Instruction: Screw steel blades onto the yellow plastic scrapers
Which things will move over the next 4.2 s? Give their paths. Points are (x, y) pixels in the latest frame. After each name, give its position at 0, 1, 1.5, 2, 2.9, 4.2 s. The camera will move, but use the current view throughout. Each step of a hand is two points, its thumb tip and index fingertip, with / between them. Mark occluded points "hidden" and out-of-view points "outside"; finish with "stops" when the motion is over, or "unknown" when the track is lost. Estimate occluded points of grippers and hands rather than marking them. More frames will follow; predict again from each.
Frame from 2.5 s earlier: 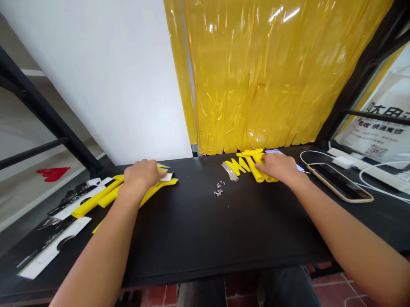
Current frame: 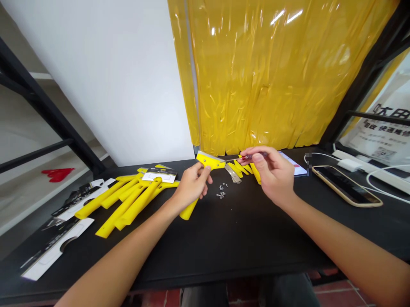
yellow plastic scraper with steel blade: (199, 186) (202, 195) (204, 195) (201, 196) stops
small screwdriver: (242, 159) (240, 166) (238, 167) (235, 171) stops
left hand: (213, 167)/(209, 175) (220, 175)/(212, 185) (217, 177)/(212, 185) (218, 179)/(212, 188) stops
right hand: (254, 155)/(248, 155) (242, 164)/(237, 164) (238, 164)/(241, 168) (235, 171)/(236, 174) (234, 173)/(231, 171) (235, 171)/(231, 166)

